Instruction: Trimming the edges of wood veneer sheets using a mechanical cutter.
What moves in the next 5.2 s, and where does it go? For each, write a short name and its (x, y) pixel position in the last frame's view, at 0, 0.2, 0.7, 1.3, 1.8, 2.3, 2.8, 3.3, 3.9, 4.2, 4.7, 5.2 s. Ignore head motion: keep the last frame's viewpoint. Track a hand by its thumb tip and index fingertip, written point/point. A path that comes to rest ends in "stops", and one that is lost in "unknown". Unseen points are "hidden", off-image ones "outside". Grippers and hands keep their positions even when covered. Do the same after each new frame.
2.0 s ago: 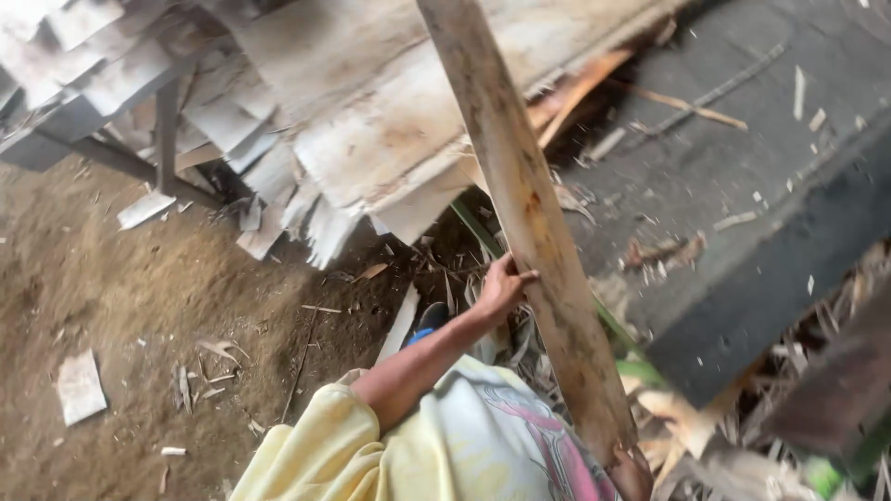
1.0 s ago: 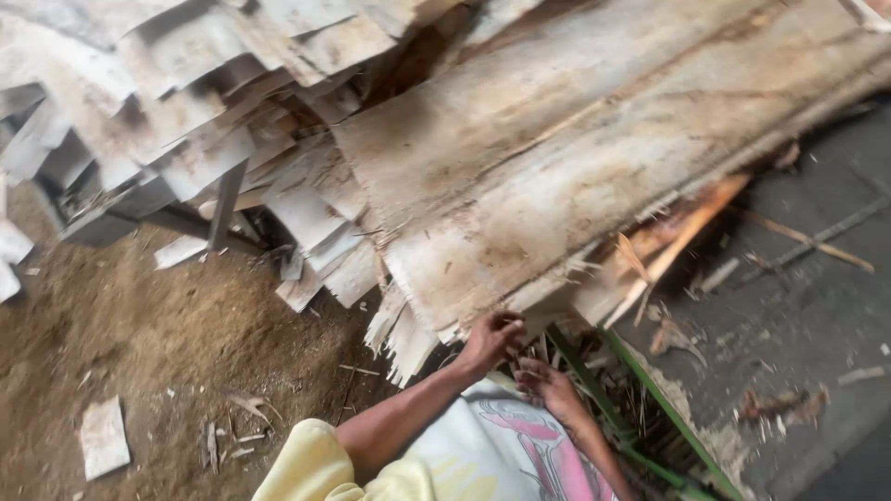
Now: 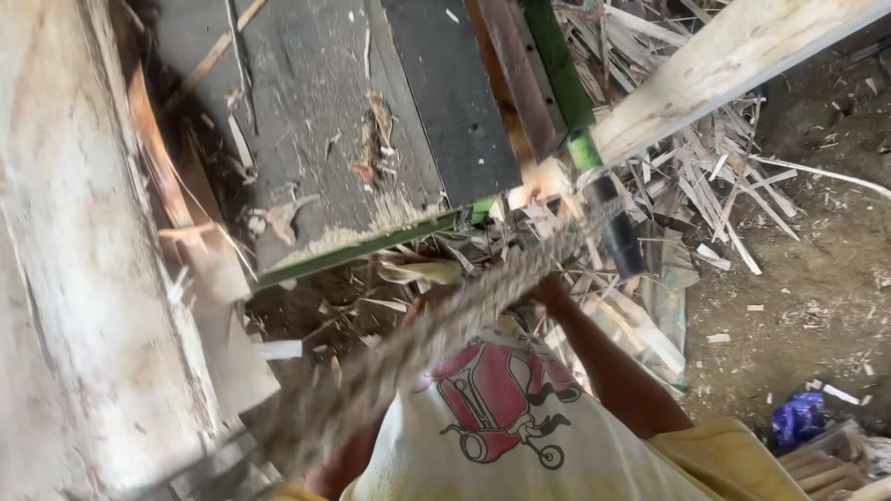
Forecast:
narrow veneer strip with a knot hole: hidden hidden (553, 152) (519, 78) outside outside (436, 8) (461, 2) (405, 5) (406, 7) (420, 13) (417, 61)
green cutter blade lever with black handle: (550, 77) (550, 77) (550, 77) (550, 77) (550, 77) (550, 77) (550, 77) (550, 77) (550, 77) (550, 77) (550, 77) (545, 32)
left hand: (463, 300)/(469, 285) (452, 271)/(451, 260) (445, 242)/(450, 248) (478, 248)/(474, 242) (470, 229)/(468, 217) (552, 92)/(515, 54) (515, 92)/(510, 78) (491, 55)/(492, 57) (446, 51)/(453, 55) (450, 55)/(456, 65) (415, 48)/(422, 49) (448, 157)/(415, 131)
right hand: (519, 301)/(518, 285) (556, 236)/(560, 221) (539, 188)/(534, 195) (551, 147)/(551, 149) (633, 126)/(623, 113) (641, 95)/(641, 103) (603, 160)/(606, 154) (589, 137)/(596, 125) (599, 159)/(600, 146) (599, 180)/(598, 177) (663, 163)/(650, 146) (614, 246)/(612, 206)

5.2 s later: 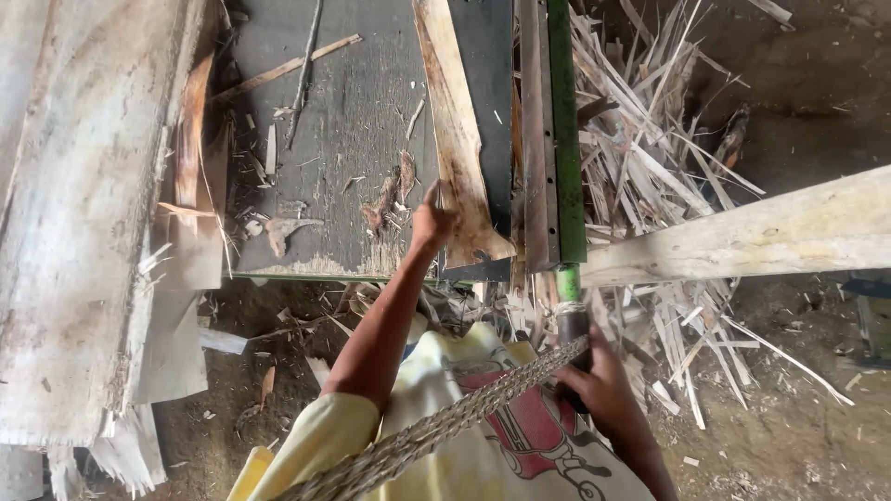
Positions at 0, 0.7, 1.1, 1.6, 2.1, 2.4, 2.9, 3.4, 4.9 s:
narrow veneer strip with a knot hole: (452, 125) (487, 128) (492, 135) (496, 137) (447, 141) (460, 141) (488, 139) (473, 179) (444, 186)
green cutter blade lever with black handle: (560, 153) (539, 157) (544, 158) (533, 170) (532, 170) (533, 174) (531, 178) (555, 185) (558, 189)
braided rope: (439, 424) (449, 408) (481, 388) (431, 418) (448, 412) (440, 413) (464, 412) (513, 410) (471, 444)
left hand: (447, 216)/(428, 181) (475, 210)/(462, 176) (477, 198)/(466, 168) (485, 195)/(469, 168) (467, 216)/(449, 187) (470, 218)/(450, 182) (473, 204)/(459, 172) (466, 240)/(466, 238) (460, 250)/(473, 242)
right hand: (549, 363)/(564, 324) (538, 344)/(559, 303) (558, 328)/(567, 313) (520, 342)/(535, 327) (534, 333)/(544, 321) (537, 337)/(544, 322) (527, 340)/(551, 322) (562, 338)/(562, 315) (541, 338)/(542, 331)

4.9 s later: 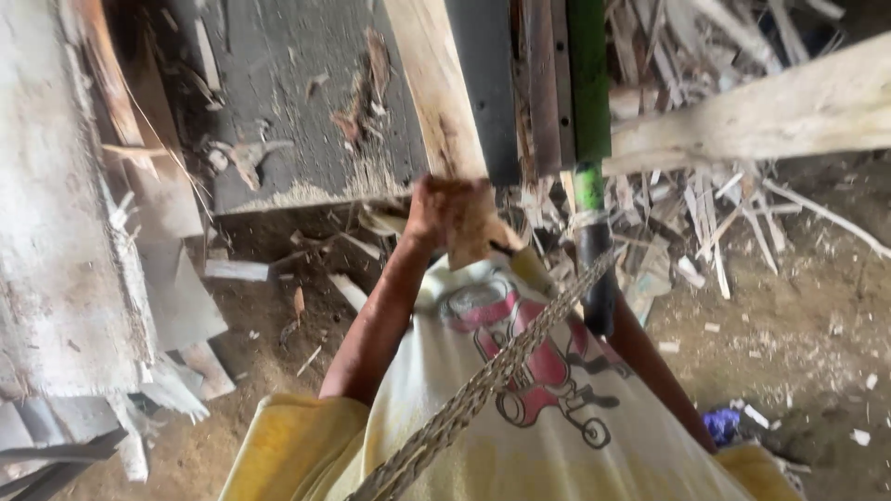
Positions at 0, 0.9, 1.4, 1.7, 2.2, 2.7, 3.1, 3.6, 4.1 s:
narrow veneer strip with a knot hole: (440, 111) (400, 110) (389, 134) (335, 120) (345, 64) (291, 45) (319, 32) (422, 61) (435, 64)
green cutter blade lever with black handle: (579, 104) (556, 89) (547, 85) (543, 82) (529, 95) (506, 81) (519, 61) (536, 83) (543, 79)
braided rope: (487, 383) (496, 395) (490, 395) (492, 386) (499, 377) (382, 359) (453, 366) (443, 368) (440, 357)
left hand: (464, 187)/(479, 177) (403, 214)/(427, 236) (334, 236)/(350, 239) (183, 181)/(213, 189) (190, 69)/(193, 70) (192, 61)/(199, 61) (293, 84)/(305, 72) (400, 168)/(400, 161) (428, 163)/(424, 163)
right hand: (558, 275)/(559, 267) (549, 312)/(570, 246) (535, 309)/(565, 263) (534, 296)/(554, 247) (523, 286)/(534, 269) (502, 261)/(513, 249) (513, 271)/(535, 250) (525, 251)/(545, 235) (527, 244)/(549, 224)

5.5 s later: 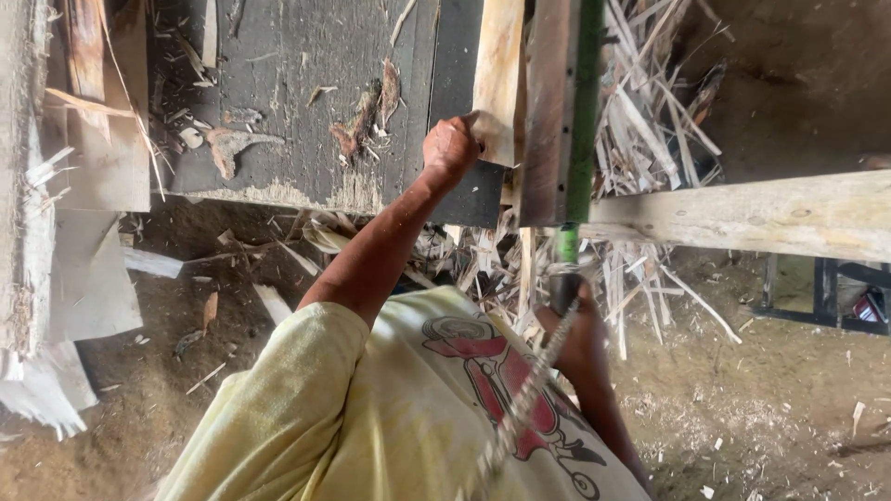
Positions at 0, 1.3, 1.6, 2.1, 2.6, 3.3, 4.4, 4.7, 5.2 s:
narrow veneer strip with a knot hole: (498, 72) (501, 61) (488, 68) (461, 138) (471, 132) (446, 143) (383, 143) (389, 124) (399, 94)
green cutter blade lever with black handle: (574, 125) (555, 122) (561, 131) (592, 162) (592, 162) (592, 162) (592, 162) (583, 155) (596, 142)
braided rope: (526, 397) (436, 386) (449, 390) (427, 396) (427, 396) (427, 396) (427, 396) (513, 414) (539, 428)
left hand: (481, 139)/(476, 109) (484, 128)/(478, 123) (474, 135)/(475, 134) (431, 240)/(457, 243) (469, 220)/(469, 219) (462, 164)/(452, 171) (419, 154)/(416, 156) (426, 129)/(422, 129) (432, 98)/(427, 100)
right hand: (539, 306)/(553, 283) (515, 300)/(530, 281) (516, 302)/(532, 287) (493, 265)/(496, 244) (499, 230)/(486, 225) (495, 227)/(491, 222) (610, 291)/(567, 278) (540, 319)/(561, 301) (558, 309)/(583, 281)

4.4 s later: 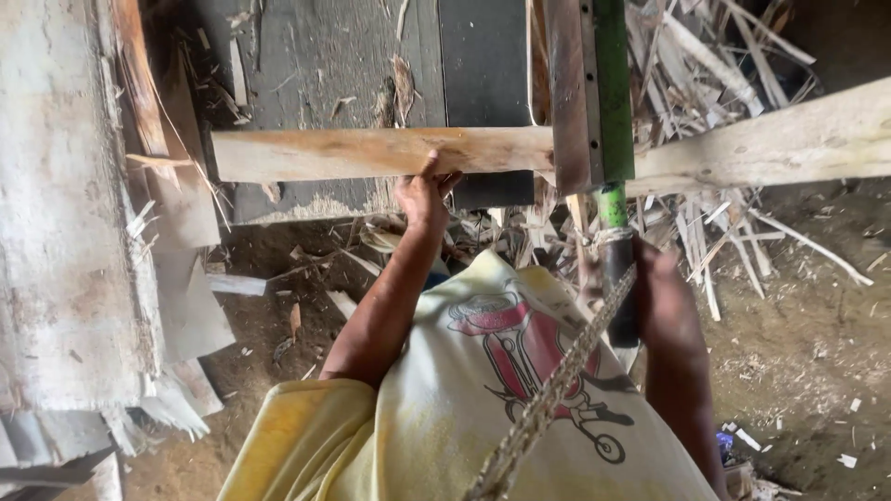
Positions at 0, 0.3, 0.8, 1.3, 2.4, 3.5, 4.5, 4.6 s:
narrow veneer strip with a knot hole: (397, 152) (401, 132) (403, 100) (360, 127) hidden hidden outside outside
green cutter blade lever with black handle: (601, 111) (594, 109) (601, 91) (578, 103) outside stops
braided rope: (557, 383) (573, 386) (596, 396) (535, 398) outside hidden hidden hidden
left hand: (432, 152)/(431, 155) (435, 127)/(433, 128) (435, 95)/(432, 97) (409, 126)/(402, 123) (301, 297)/(316, 269) (18, 365)/(22, 348) outside outside
right hand: (646, 245)/(602, 240) (581, 288)/(601, 264) (600, 273)/(623, 239) (573, 292)/(585, 285) unknown

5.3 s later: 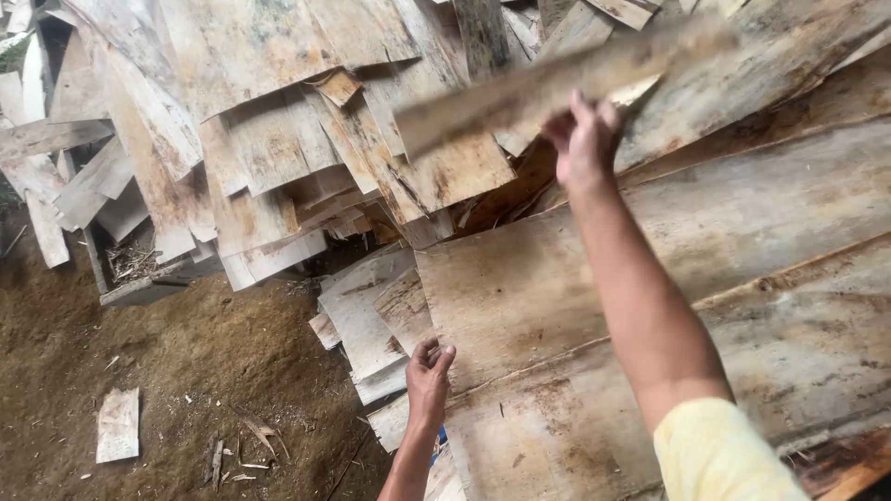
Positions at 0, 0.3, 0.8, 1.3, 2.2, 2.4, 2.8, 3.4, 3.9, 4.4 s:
wide stained veneer sheet: (682, 306) (707, 327) (726, 359) (722, 379) (742, 500) (725, 479) (720, 472) outside outside outside
left hand: (453, 348)/(437, 338) (461, 355)/(452, 349) (476, 372)/(468, 369) (503, 394)/(500, 401) (503, 413)/(503, 398) (495, 388)/(492, 379) (493, 378)/(493, 379) (471, 394)/(456, 362) outside outside
right hand: (574, 91)/(572, 90) (563, 146)/(566, 118) outside outside (512, 499)/(549, 487) outside/(553, 475) outside outside outside outside

